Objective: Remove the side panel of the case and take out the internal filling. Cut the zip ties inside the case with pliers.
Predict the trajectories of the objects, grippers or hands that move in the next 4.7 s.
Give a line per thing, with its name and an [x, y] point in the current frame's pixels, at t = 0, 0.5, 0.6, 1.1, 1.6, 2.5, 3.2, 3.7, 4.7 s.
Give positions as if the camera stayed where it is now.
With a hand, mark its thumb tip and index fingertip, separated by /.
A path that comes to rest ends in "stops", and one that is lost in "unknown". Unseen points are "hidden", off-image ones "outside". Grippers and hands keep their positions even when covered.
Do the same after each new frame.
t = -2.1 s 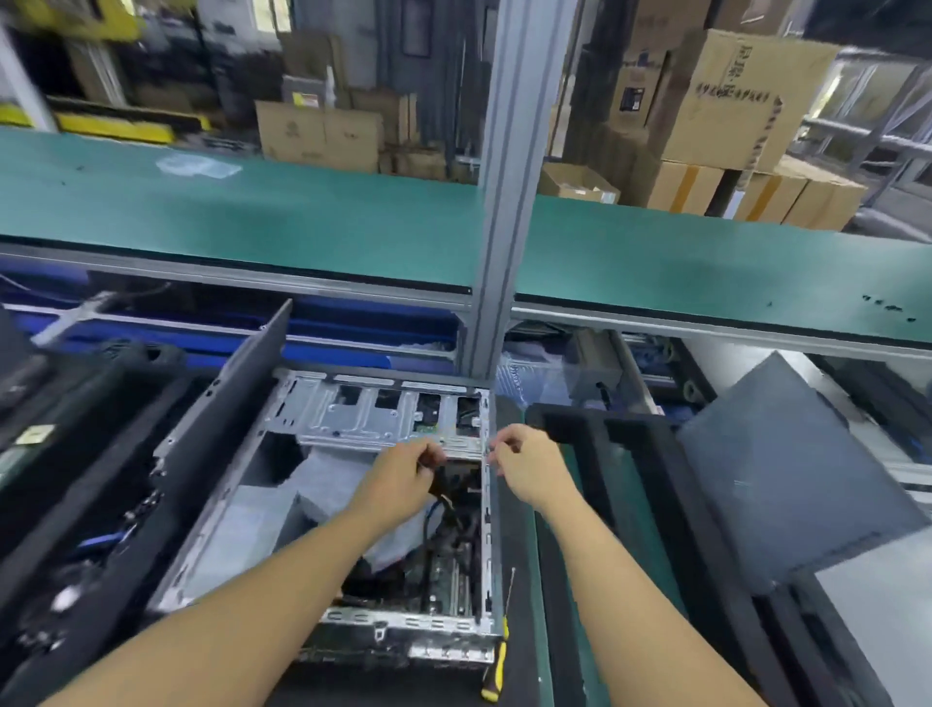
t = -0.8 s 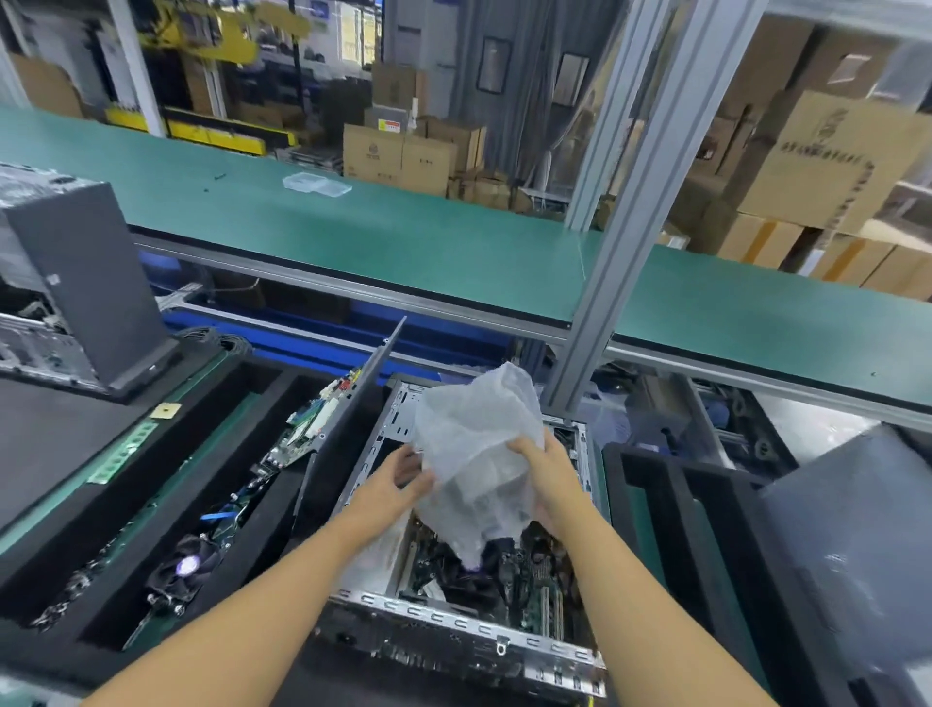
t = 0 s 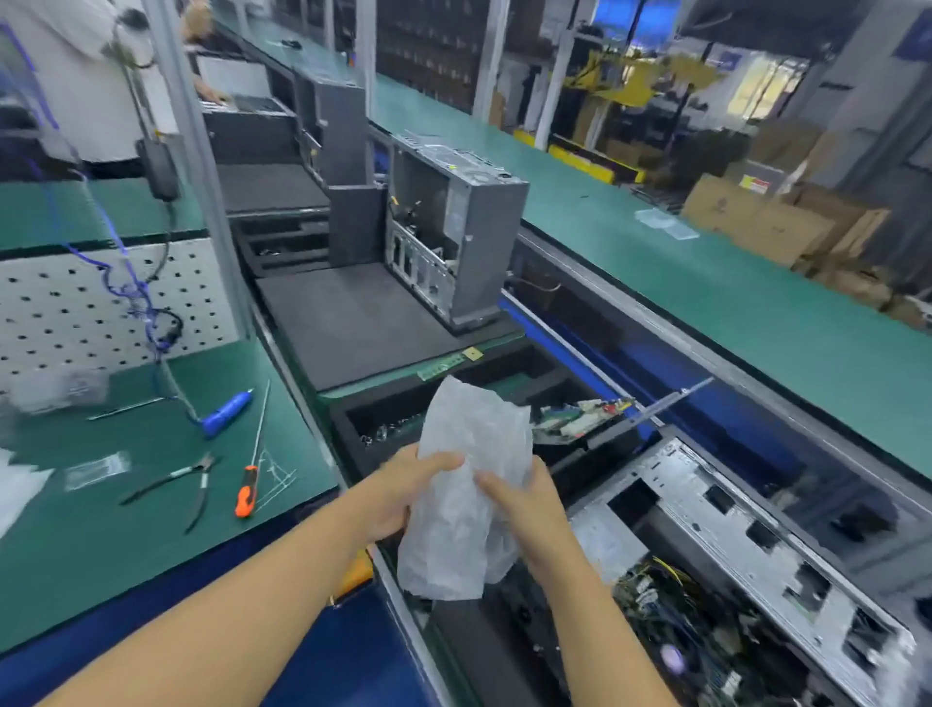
white foam packing bag: [466, 488] [193, 544] [137, 555] outside stops
left hand: [466, 459]/[471, 455] [95, 541]/[113, 527] [25, 548]/[40, 536] outside [50, 494]/[65, 491] [623, 556]/[635, 555] [708, 654]/[724, 675] [768, 698]/[785, 706] [468, 478]/[494, 480]
right hand: [475, 474]/[494, 452] [132, 553]/[170, 520] [74, 557]/[115, 523] outside/[28, 534] [102, 504]/[120, 488] [667, 649]/[650, 635] outside outside [490, 492]/[473, 487]

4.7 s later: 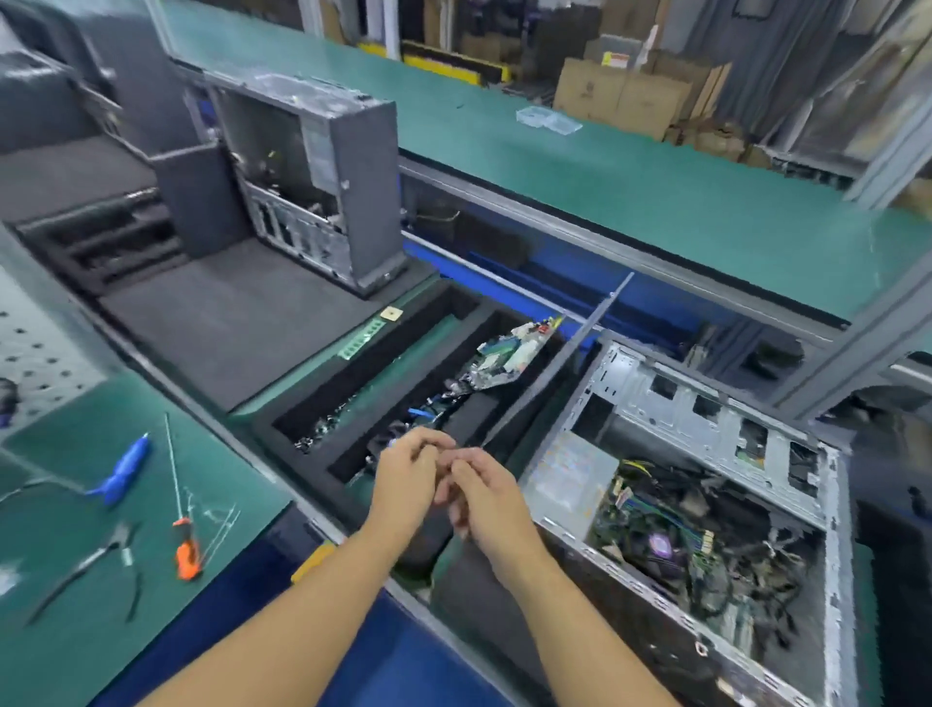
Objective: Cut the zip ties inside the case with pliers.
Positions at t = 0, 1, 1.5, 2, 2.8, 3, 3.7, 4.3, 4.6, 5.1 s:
grey-handled cutting pliers: [105, 566] [122, 550] [179, 479] [446, 453] [803, 613] [810, 613] [787, 598] [777, 589] [774, 583] [776, 577]
bundle of black cables: [765, 566] [765, 566] [765, 566] [765, 566] [765, 566] [763, 546] [764, 557] stops
left hand: [427, 457]/[455, 451] [154, 583]/[84, 560] [181, 485]/[200, 480] [428, 404]/[446, 400] [724, 527]/[742, 522] [738, 544]/[764, 536] [769, 555]/[774, 546] [765, 557]/[770, 546] [773, 570]/[774, 548] [773, 565]/[779, 547]
right hand: [455, 467]/[436, 469] [206, 512]/[196, 517] [170, 485]/[207, 465] [402, 487]/[437, 410] [791, 599]/[781, 578] [802, 592]/[776, 578] [791, 575]/[734, 582] [788, 570]/[734, 564] [784, 571]/[727, 566] [787, 566]/[728, 557]

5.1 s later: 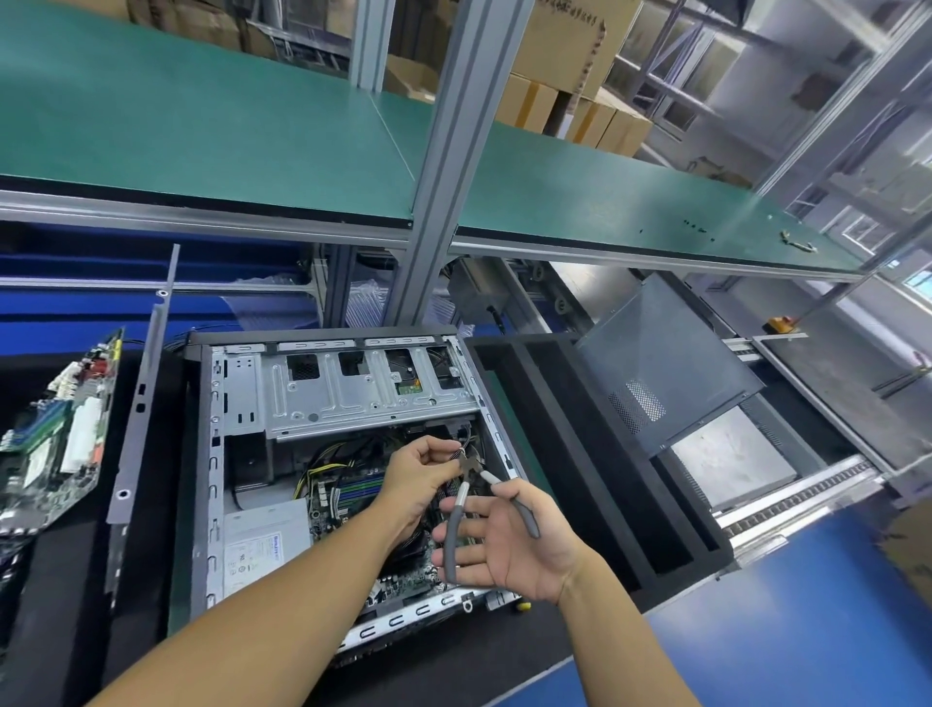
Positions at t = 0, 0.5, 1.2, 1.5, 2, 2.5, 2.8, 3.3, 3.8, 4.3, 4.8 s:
left hand: [463, 467]/[459, 451] [449, 470]/[458, 452] [449, 457]/[479, 450] stops
right hand: [478, 491]/[438, 505] [460, 491]/[426, 497] [450, 505]/[431, 504] [453, 500]/[436, 497] [470, 483]/[442, 477] [495, 485]/[456, 481] [487, 483]/[449, 488] [478, 489]/[448, 490] [453, 513]/[449, 496] [454, 513]/[451, 502] [447, 526]/[446, 505]

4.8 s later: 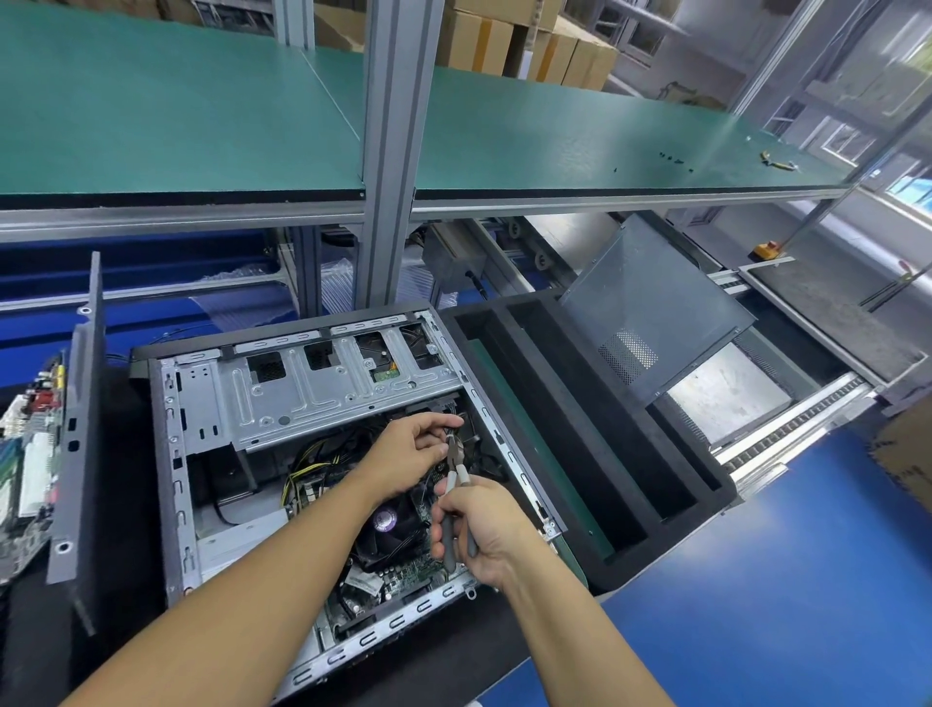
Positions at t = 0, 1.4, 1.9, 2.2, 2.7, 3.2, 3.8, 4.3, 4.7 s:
grey-handled cutting pliers: [457, 493] [473, 484] [468, 486] [465, 484] [463, 474] [470, 477] [473, 470] [475, 475] [477, 477]
left hand: [439, 452]/[461, 426] [447, 450]/[463, 421] [445, 451]/[462, 421] [445, 445]/[463, 418] [443, 432]/[459, 415] [449, 439]/[462, 418] [448, 435]/[454, 419] [452, 442]/[461, 420] [455, 445]/[459, 419]
right hand: [440, 514]/[437, 492] [456, 498]/[445, 478] [452, 510]/[448, 489] [453, 512]/[451, 494] [450, 503]/[449, 483] [450, 483]/[442, 474] [466, 495]/[450, 468] [450, 492]/[453, 479] [449, 463]/[446, 490]

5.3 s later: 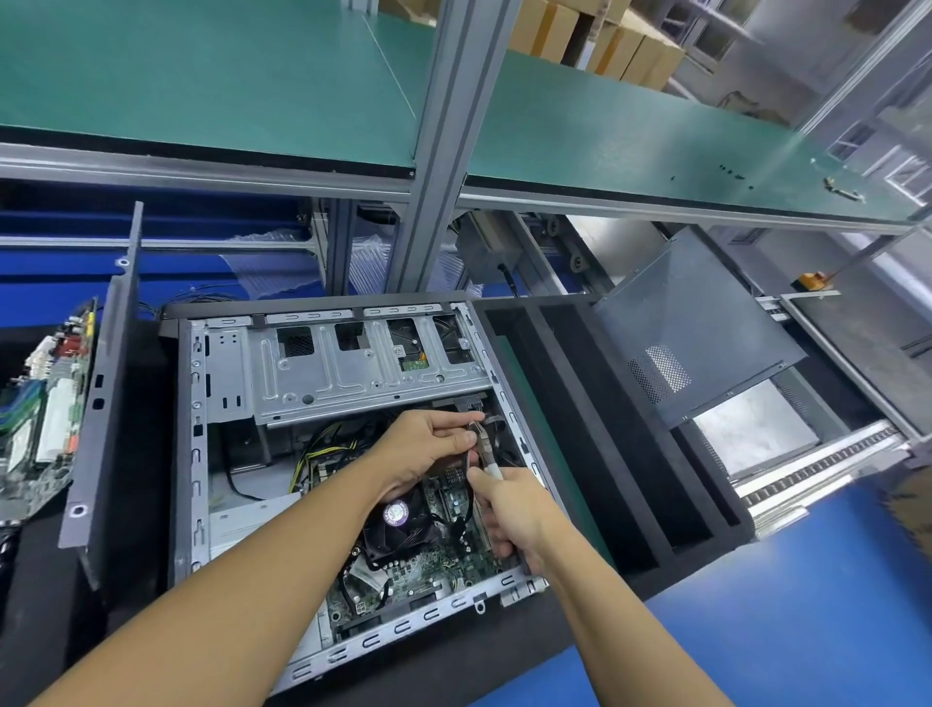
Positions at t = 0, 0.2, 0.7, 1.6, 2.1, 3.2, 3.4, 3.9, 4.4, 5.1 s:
grey-handled cutting pliers: [492, 469] [491, 474] [541, 469] [594, 482] [604, 482] [344, 609] outside outside hidden outside
thin white zip tie: hidden hidden [451, 463] hidden hidden [225, 588] outside outside outside outside
bundle of black cables: [472, 440] [467, 440] [465, 443] [457, 450] [453, 448] [469, 440] stops
left hand: [476, 446]/[486, 420] [469, 441]/[480, 419] [467, 432]/[478, 423] [455, 475]/[459, 466] [432, 470]/[429, 483] [235, 596]/[257, 580] outside outside outside outside
right hand: [472, 470]/[487, 494] [472, 469]/[488, 498] [509, 464]/[522, 488] [564, 471]/[549, 463] [569, 473]/[549, 466] [335, 618]/[280, 587] outside outside outside outside

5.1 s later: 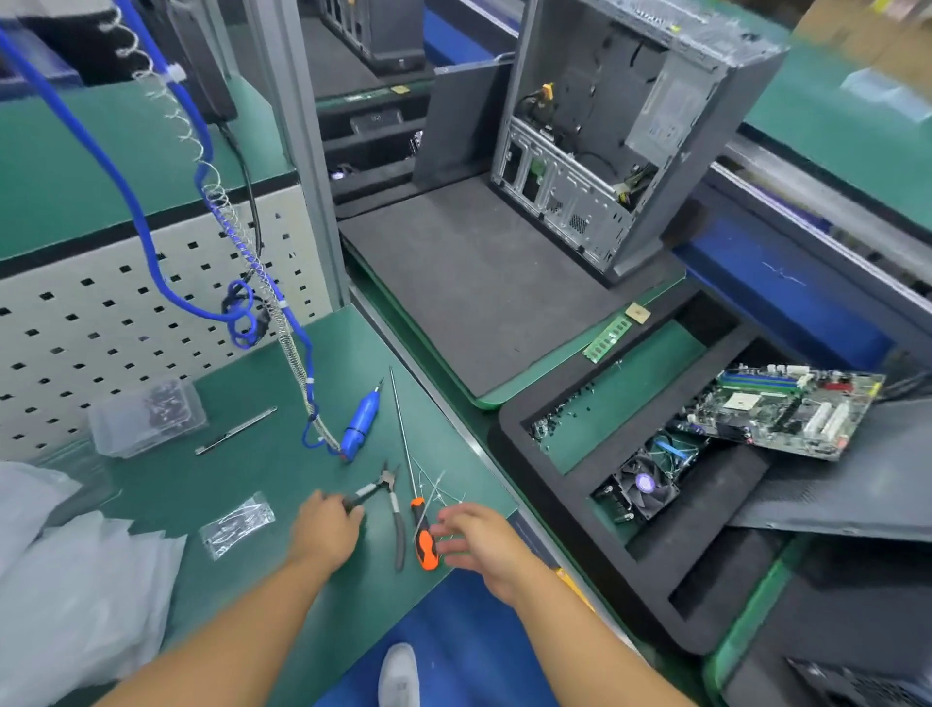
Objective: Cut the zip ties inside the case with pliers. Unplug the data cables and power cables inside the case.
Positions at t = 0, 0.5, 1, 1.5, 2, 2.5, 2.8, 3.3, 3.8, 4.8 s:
grey-handled cutting pliers: [382, 503] [406, 526] hidden hidden hidden hidden hidden hidden hidden hidden
left hand: [355, 504]/[349, 511] [474, 450]/[488, 469] [889, 539]/[899, 583] outside outside outside outside outside outside outside
right hand: [451, 520]/[436, 519] [551, 510]/[534, 505] outside/[919, 651] outside outside outside outside outside outside outside

